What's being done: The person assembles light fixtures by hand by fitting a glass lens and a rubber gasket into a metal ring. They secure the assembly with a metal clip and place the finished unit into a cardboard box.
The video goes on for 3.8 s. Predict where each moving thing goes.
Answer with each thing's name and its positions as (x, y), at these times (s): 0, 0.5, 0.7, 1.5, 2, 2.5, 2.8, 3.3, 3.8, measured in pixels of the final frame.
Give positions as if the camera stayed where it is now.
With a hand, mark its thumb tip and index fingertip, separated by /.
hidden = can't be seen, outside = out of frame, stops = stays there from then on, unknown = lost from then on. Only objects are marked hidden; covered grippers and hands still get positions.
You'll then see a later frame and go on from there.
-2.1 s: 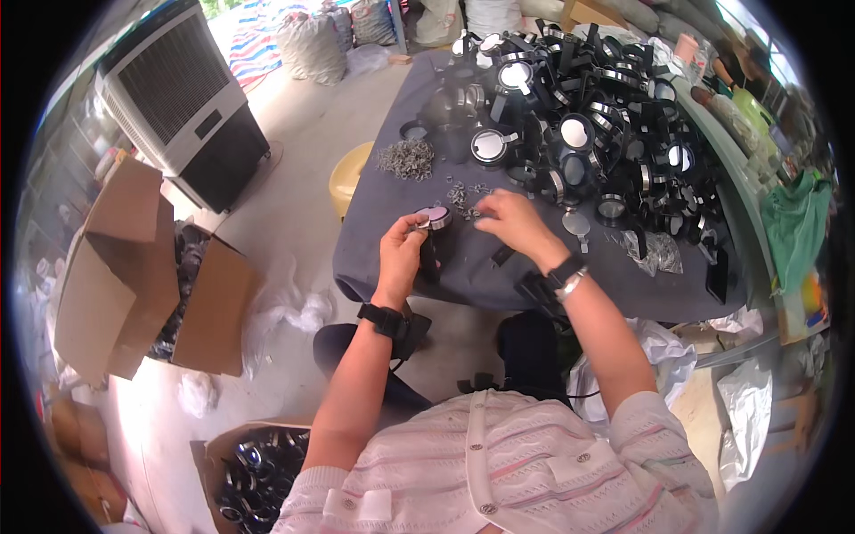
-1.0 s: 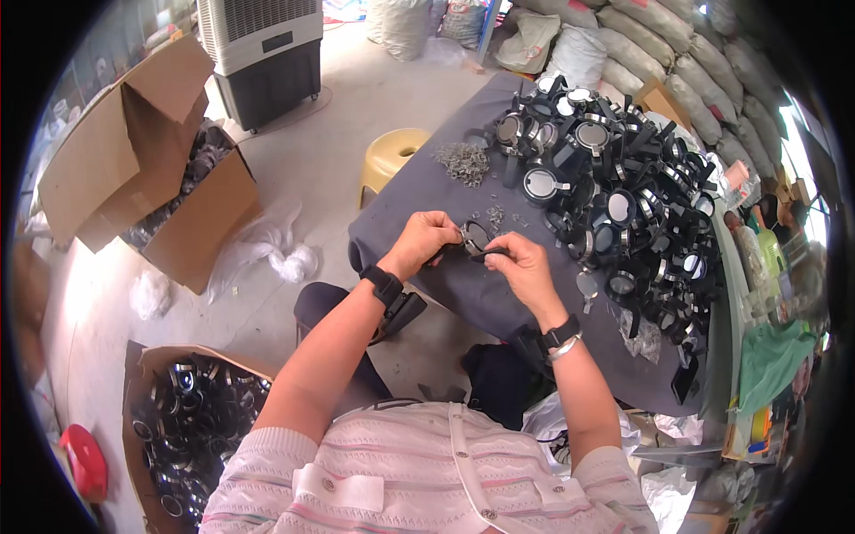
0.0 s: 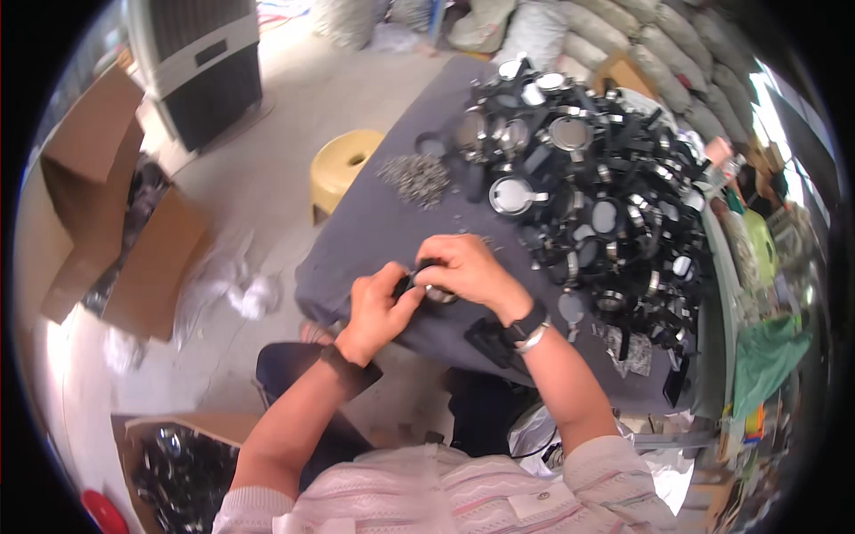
black and steel ring with handle and lid: (438, 284) (434, 273) (436, 267) (577, 137) stops
small flat black strip: (425, 266) (473, 280) (505, 312) (505, 331) (493, 328) stops
left hand: (418, 288)/(408, 280) (411, 273)/(401, 272) (415, 270)/(412, 272) (592, 176)/(575, 139) (172, 309)/(171, 296) (181, 373)/(176, 368) (187, 385)/(182, 380) (197, 393)/(192, 388) (201, 388)/(196, 383)
right hand: (423, 278)/(427, 268) (466, 287)/(474, 286) (501, 312)/(511, 314) (499, 330)/(507, 329) (490, 329)/(502, 329) (495, 331)/(508, 331) stops

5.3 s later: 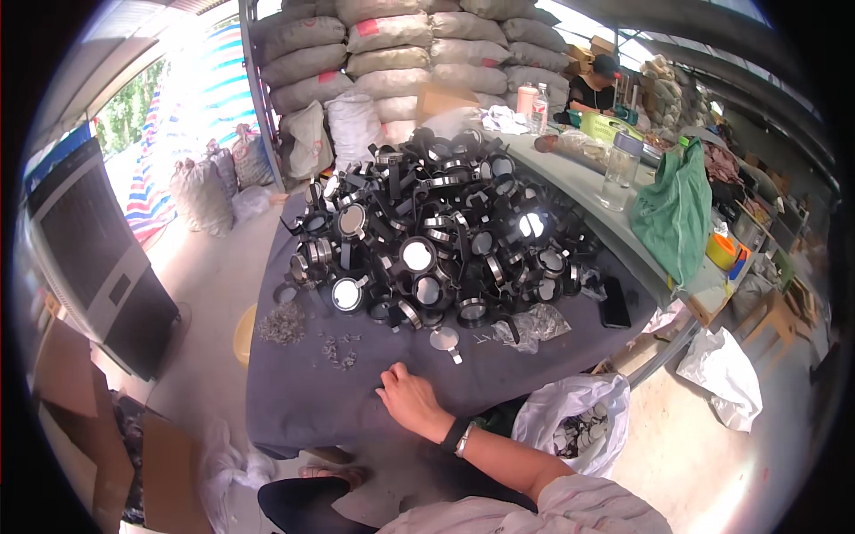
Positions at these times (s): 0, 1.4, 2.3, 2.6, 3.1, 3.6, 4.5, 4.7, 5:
round metal lid with tab: (445, 338) (445, 338) (426, 369) (418, 378) (337, 371) (298, 380) (304, 377) stops
left hand: outside (321, 399)/(308, 377) (312, 398)/(299, 377) (317, 395)/(305, 375) (319, 398)/(294, 373) (323, 397)/(295, 372) (311, 391)/(311, 381) stops
right hand: (382, 391)/(391, 382) (332, 415)/(329, 414) (449, 381)/(451, 377) (441, 387)/(433, 381) (363, 372)/(357, 367) (315, 380)/(308, 378) (322, 357)/(317, 355) (325, 361)/(321, 359) (335, 352)/(332, 349)

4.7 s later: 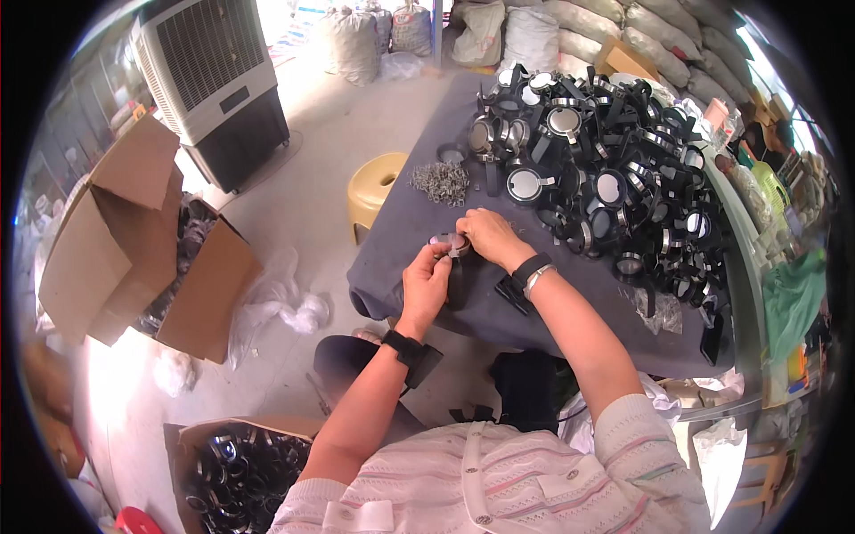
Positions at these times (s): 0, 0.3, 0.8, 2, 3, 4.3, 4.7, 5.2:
black and steel ring with handle: (450, 246) (453, 246) (477, 254) (475, 247) (472, 252) (474, 247) (472, 250) (471, 256)
round metal lid with tab: (449, 242) (454, 241) (479, 251) (477, 243) (473, 248) (477, 243) (475, 246) (472, 254)
small flat black strip: (523, 290) (523, 290) (523, 290) (523, 290) (523, 290) (523, 290) (523, 290) (509, 280)
left hand: (446, 258)/(450, 249) (445, 255)/(450, 247) (466, 254)/(471, 247) (467, 256)/(470, 248) (466, 256)/(470, 249) (464, 255)/(469, 249) (457, 256)/(464, 247) (453, 260)/(450, 258)
right hand: (467, 235)/(462, 232) (492, 232)/(489, 228) (505, 260)/(503, 261) (606, 284)/(606, 285) (570, 285)/(567, 282) (478, 251)/(483, 238) (496, 267)/(501, 249) (511, 291)/(507, 279)

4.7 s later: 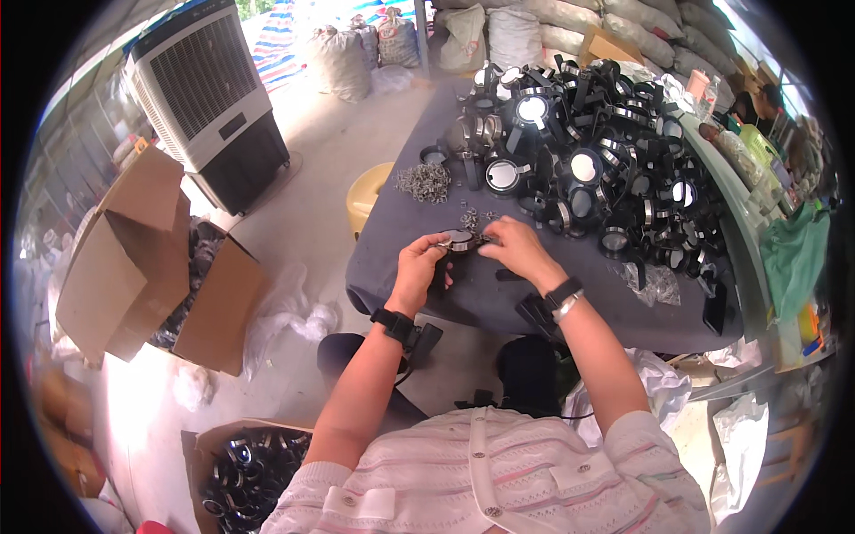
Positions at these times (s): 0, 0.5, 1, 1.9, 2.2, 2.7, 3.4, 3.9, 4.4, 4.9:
black and steel ring with handle: (458, 242) (458, 247) (431, 256) (438, 263) (514, 95) hidden hidden hidden hidden hidden
round metal lid with tab: (458, 236) (457, 243) (450, 249) (438, 259) hidden hidden hidden hidden hidden hidden
small flat black strip: (508, 275) (494, 266) (442, 251) (490, 248) (550, 274) (546, 269) (543, 277) (542, 284) (543, 282) (556, 269)
left hand: (444, 248)/(450, 240) (441, 253)/(438, 251) (428, 259)/(429, 259) (419, 267)/(418, 268) (519, 94)/(512, 93) (468, 173)/(465, 159) (329, 274)/(331, 268) (243, 413)/(238, 415) unknown
right hand: (483, 256)/(486, 239) (498, 276)/(493, 265) (439, 257)/(437, 250) (491, 250)/(505, 250) (543, 273)/(553, 274) (542, 270)/(553, 270) (538, 272)/(546, 278) (539, 272)/(547, 278) (550, 273)/(556, 276) (565, 256)/(569, 264)

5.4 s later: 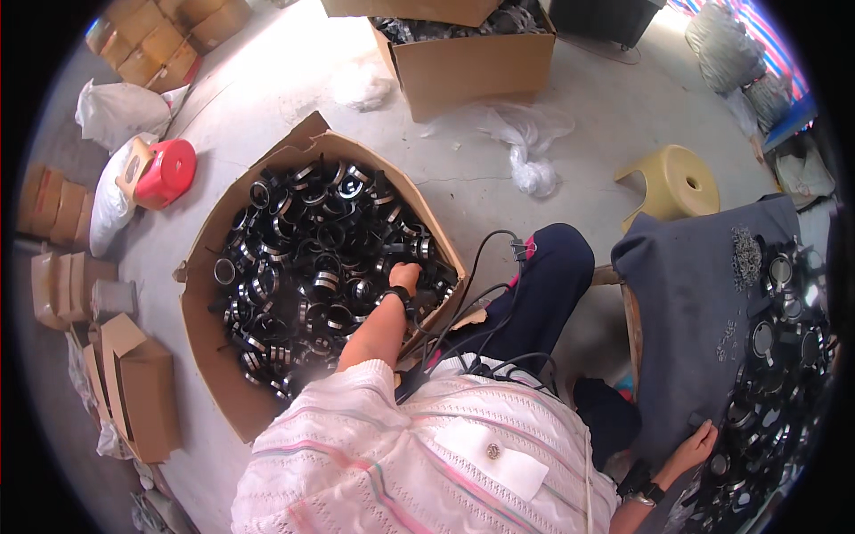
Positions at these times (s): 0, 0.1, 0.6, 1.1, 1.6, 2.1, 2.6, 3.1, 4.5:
black and steel ring with handle: hidden hidden hidden hidden (629, 179) (713, 306) (704, 284) (695, 248) (691, 240)
left hand: (413, 268)/(406, 264) (408, 264)/(403, 262) (417, 273)/(418, 271) (374, 212)/(376, 224) (626, 159)/(619, 173) (724, 294)/(709, 296) (711, 283)/(698, 274) (704, 251)/(701, 227) (700, 242)/(694, 227)
right hand: (710, 422)/(702, 426) (709, 420)/(702, 425) (702, 426)/(699, 429) (698, 413)/(704, 412) (689, 411)/(695, 410) (586, 497)/(584, 495) (550, 477)/(546, 481) (541, 459)/(535, 462) (547, 477)/(543, 483)

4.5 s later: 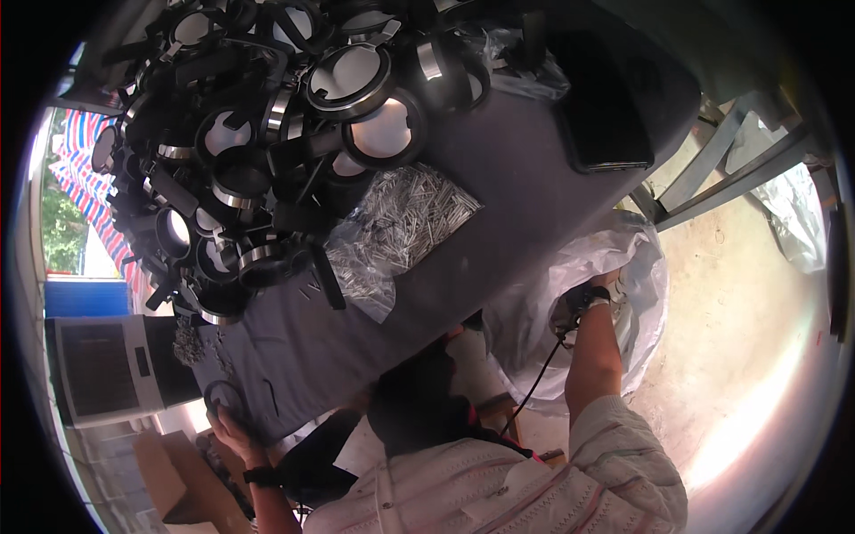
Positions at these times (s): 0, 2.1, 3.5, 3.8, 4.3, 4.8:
black and steel ring with handle: (224, 402) (233, 384) (225, 399) (221, 401) (231, 384) (226, 391)
handful of metal lids: hidden (264, 367) (247, 409) stops
left hand: (217, 409)/(218, 400) (225, 392)/(230, 386) (231, 407)/(221, 392) (238, 408)/(222, 394) (242, 390)/(225, 378) (240, 400)/(218, 387)
right hand: (589, 257)/(603, 250) (268, 343)/(286, 321) (259, 314)/(258, 303) (264, 296)/(273, 274) (304, 243)/(300, 232) (202, 347)/(202, 335)

